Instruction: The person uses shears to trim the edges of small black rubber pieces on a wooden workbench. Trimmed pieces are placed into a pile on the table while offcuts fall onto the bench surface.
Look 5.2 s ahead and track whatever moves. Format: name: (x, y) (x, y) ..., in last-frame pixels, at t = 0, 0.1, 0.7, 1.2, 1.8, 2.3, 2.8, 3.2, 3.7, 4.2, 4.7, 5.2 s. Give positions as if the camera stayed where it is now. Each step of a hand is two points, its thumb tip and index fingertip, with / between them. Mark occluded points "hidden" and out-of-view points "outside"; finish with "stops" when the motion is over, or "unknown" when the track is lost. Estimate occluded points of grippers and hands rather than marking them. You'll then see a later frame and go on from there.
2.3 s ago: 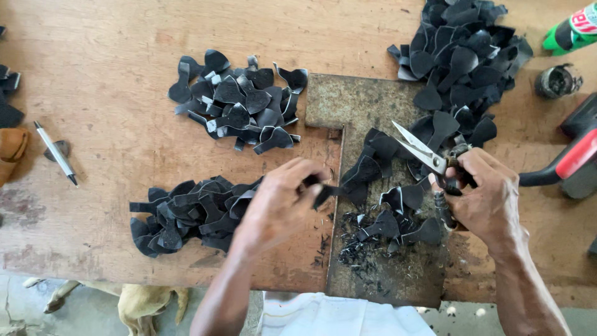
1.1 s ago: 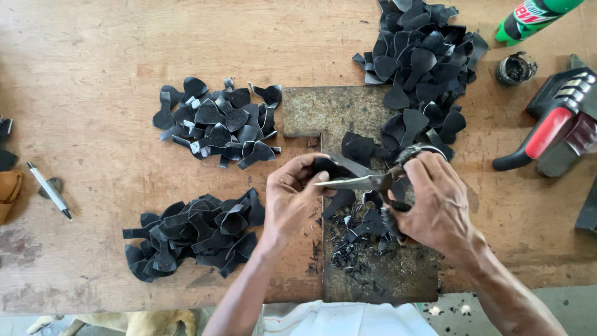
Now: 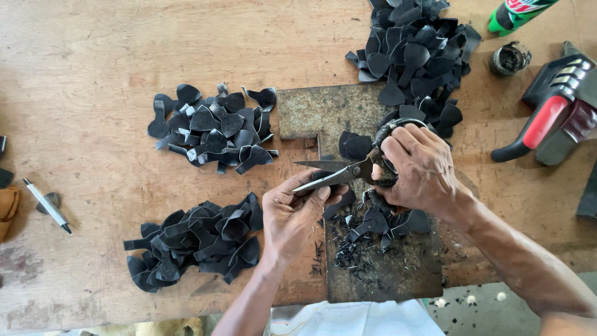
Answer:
metal shears: (359, 170) (360, 170) (368, 170) (399, 144) (375, 176) (374, 175) (403, 151) (382, 170) (366, 177) (369, 175) (409, 148) (389, 168)
black rubber piece: (322, 181) (322, 181) (330, 184) (315, 177) (324, 188) (324, 190) (325, 185) (328, 180) (331, 187) (329, 189) (325, 178) (311, 176)
left hand: (327, 188)/(332, 171) (328, 189)/(333, 170) (329, 192)/(333, 176) (315, 181)/(315, 167) (328, 195)/(339, 182) (329, 195)/(337, 180) (328, 189)/(334, 176) (334, 188)/(337, 173) (338, 197)/(341, 179) (338, 197)/(339, 183) (324, 183)/(322, 177) (324, 183)/(318, 166)
right hand: (376, 162)/(389, 154) (376, 159)/(391, 155) (385, 159)/(404, 163) (408, 147)/(424, 153) (391, 164)/(409, 160) (393, 168)/(411, 168) (410, 155)/(425, 162) (397, 177)/(409, 160) (382, 167)/(399, 163) (388, 165)/(406, 169) (414, 158)/(429, 160) (406, 166)/(419, 157)

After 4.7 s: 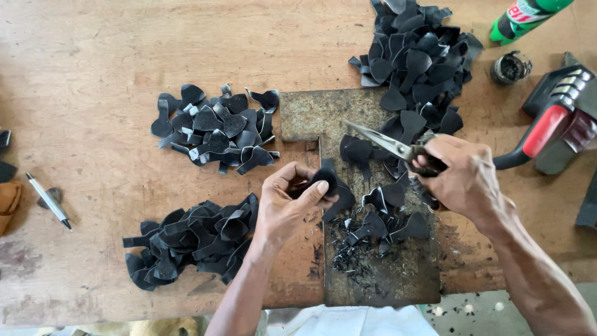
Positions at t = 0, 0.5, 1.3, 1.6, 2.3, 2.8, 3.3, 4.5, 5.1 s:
metal shears: (408, 153) (387, 173) (377, 180) (378, 182) (388, 159) (385, 161) (389, 164) (359, 174) (355, 183)
black rubber piece: (324, 180) (310, 178) (313, 190) (312, 191) (290, 209) hidden hidden hidden hidden
black rubber piece: (340, 202) (340, 202) (340, 202) (340, 202) (340, 202) (340, 202) (338, 186) (312, 178) (315, 190)
left hand: (323, 185)/(321, 180) (323, 186)/(317, 169) (331, 201)/(316, 165) (332, 202)/(317, 162) (294, 208)/(288, 197) (299, 204)/(299, 194) (339, 202)/(342, 196) (313, 190)/(316, 174) (322, 202)/(324, 187)
right hand: (413, 164)/(428, 165) (405, 171)/(418, 162) (398, 166)/(412, 165) (397, 168)/(414, 169) (373, 163)/(397, 169) (371, 163)/(396, 169) (378, 169)/(401, 172) (373, 177)/(383, 164) (367, 176)/(386, 172)

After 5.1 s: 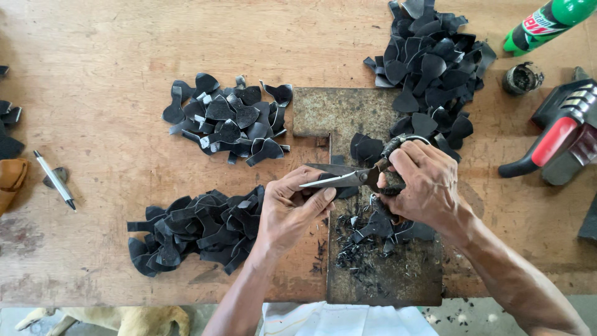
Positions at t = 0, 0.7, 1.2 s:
metal shears: (366, 177) (367, 176) (381, 166)
left hand: (333, 192)/(336, 178) (332, 197)/(333, 184) (315, 178)/(302, 172)
right hand: (378, 171)/(398, 168) (384, 167)/(403, 175) (394, 168)/(408, 159)

